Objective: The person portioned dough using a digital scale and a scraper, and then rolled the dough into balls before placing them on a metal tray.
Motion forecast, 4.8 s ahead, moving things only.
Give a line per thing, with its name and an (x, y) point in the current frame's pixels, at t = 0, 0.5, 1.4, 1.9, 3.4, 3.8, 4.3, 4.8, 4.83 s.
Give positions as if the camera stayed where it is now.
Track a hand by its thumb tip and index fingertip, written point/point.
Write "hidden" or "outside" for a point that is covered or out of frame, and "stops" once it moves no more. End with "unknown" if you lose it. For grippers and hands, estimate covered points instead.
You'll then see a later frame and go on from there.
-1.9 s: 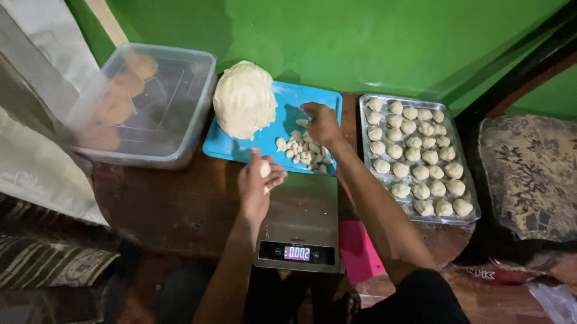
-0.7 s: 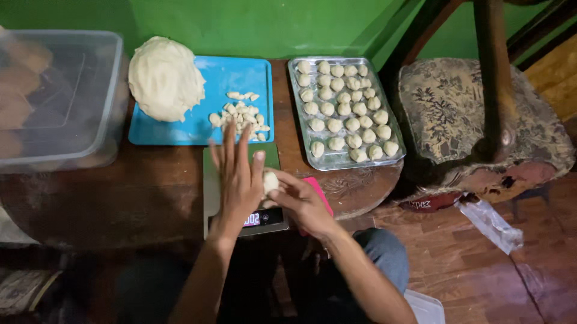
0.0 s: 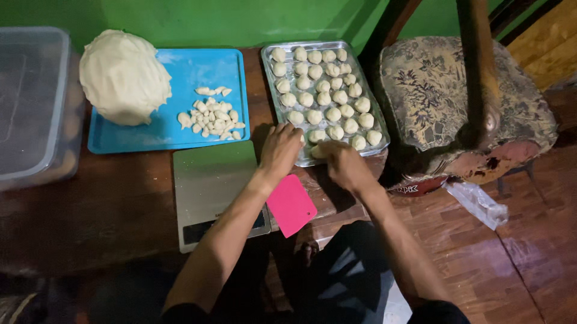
dough ball: hidden hidden hidden hidden hidden (145, 103) (169, 117) (157, 145) (157, 150)
left hand: (302, 151)/(299, 144) (306, 147)/(301, 139) (318, 140)/(325, 136) (297, 143)/(301, 129) (141, 127)/(128, 90) (143, 115)/(125, 87) (185, 123)/(158, 89) (119, 135)/(150, 137) (115, 140)/(147, 139)
right hand: (327, 163)/(319, 155) (315, 137)/(306, 132) (320, 161)/(318, 150) (321, 154)/(311, 147) (149, 110)/(137, 99) (153, 123)/(149, 111) (197, 115)/(194, 123) (196, 150)/(193, 147) (195, 152)/(195, 148)

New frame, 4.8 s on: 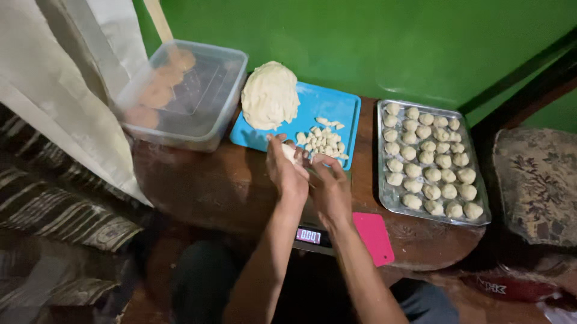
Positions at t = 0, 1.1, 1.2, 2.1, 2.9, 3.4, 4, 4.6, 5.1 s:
dough ball: (290, 153) (317, 192) (307, 194) hidden (342, 216) (287, 226) (291, 227) (321, 218) (348, 210)
left hand: (268, 137)/(286, 143) (323, 199)/(309, 157) (299, 177)/(284, 146) (349, 201)/(347, 162) (356, 225)/(342, 177) (274, 211)/(296, 221) (283, 217)/(296, 213) (372, 248)/(378, 208) (311, 201)/(318, 193)
right hand: (317, 164)/(317, 162) (321, 197)/(313, 173) (324, 190)/(317, 166) (365, 189)/(342, 165) (376, 178)/(340, 157) (344, 267)/(350, 234) (357, 251)/(359, 220) (377, 190)/(347, 172) (357, 205)/(347, 193)

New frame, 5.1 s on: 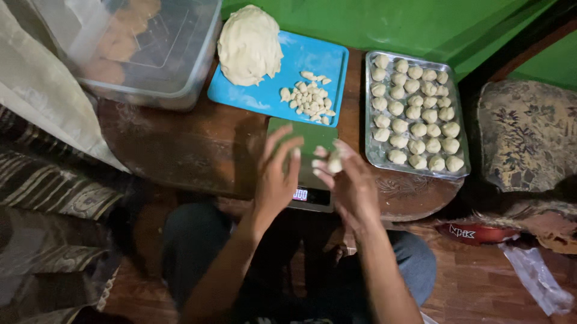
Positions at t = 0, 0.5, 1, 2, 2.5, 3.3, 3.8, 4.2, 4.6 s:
dough ball: (334, 164) (317, 141) (302, 156) stops
pink dough scraper: (359, 195) (359, 195) (359, 195) (359, 195) (359, 195) (341, 150) (317, 149) (304, 137) (338, 135)
left hand: (297, 156)/(303, 147) (274, 177)/(282, 171) (265, 178)/(274, 171) (306, 192)/(308, 187) (361, 223)/(367, 220) (302, 171)/(308, 158) (298, 171)/(300, 161) (291, 175)/(292, 165) (300, 161)/(287, 131)
right hand: (344, 158)/(333, 147) (312, 155)/(323, 128) (319, 154)/(315, 140) (364, 198)/(363, 184) (384, 214)/(386, 215) (345, 161)/(348, 156) (320, 163)/(324, 162) (305, 171)/(306, 150) (335, 144)/(342, 143)

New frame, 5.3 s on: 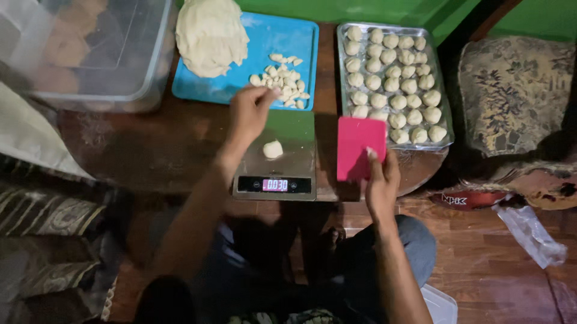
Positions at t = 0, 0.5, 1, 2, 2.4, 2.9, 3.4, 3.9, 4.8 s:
dough ball: (272, 149) (272, 149) (278, 147) (312, 184) (334, 209) (334, 211) (334, 213) (346, 226) (362, 134)
pink dough scraper: (361, 148) (349, 175) (338, 175) (350, 176) stops
left hand: (281, 99)/(275, 114) (259, 109)/(262, 108) (281, 159)/(284, 148) (319, 191)/(308, 146) (344, 222)/(348, 167) (339, 186)/(338, 159) (342, 217)/(350, 180) (352, 233)/(364, 217) (360, 144)/(360, 140)
right hand: (372, 158)/(370, 153) (366, 180)/(363, 167) (361, 175)/(360, 165) (326, 180)/(310, 160) (365, 160)/(327, 142) (365, 171)/(332, 148) (367, 171)/(326, 146) (367, 168)/(335, 157) (386, 186)/(387, 169)

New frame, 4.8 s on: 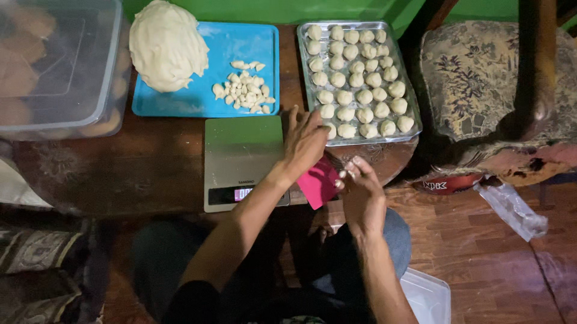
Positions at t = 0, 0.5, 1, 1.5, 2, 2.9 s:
dough ball: (346, 131) (346, 131) (340, 135) (293, 145) (48, 137) (35, 125)
dough ball: (330, 131) (329, 129) (321, 137) (267, 146) (12, 140) (3, 125)
metal tray of dough balls: (357, 83) (357, 83) (353, 85) (319, 87) (78, 76) (46, 67)
dough ball: (326, 111) (326, 111) (321, 114) (269, 117) (15, 108) hidden
left hand: (328, 142)/(328, 138) (313, 114)/(314, 108) (311, 97)/(295, 85) (247, 84)/(249, 89) outside outside
right hand: (356, 181)/(356, 164) (384, 126)/(389, 105) (412, 79)/(407, 86) (385, 86)/(382, 88) (166, 64)/(167, 69) (115, 66)/(122, 68)

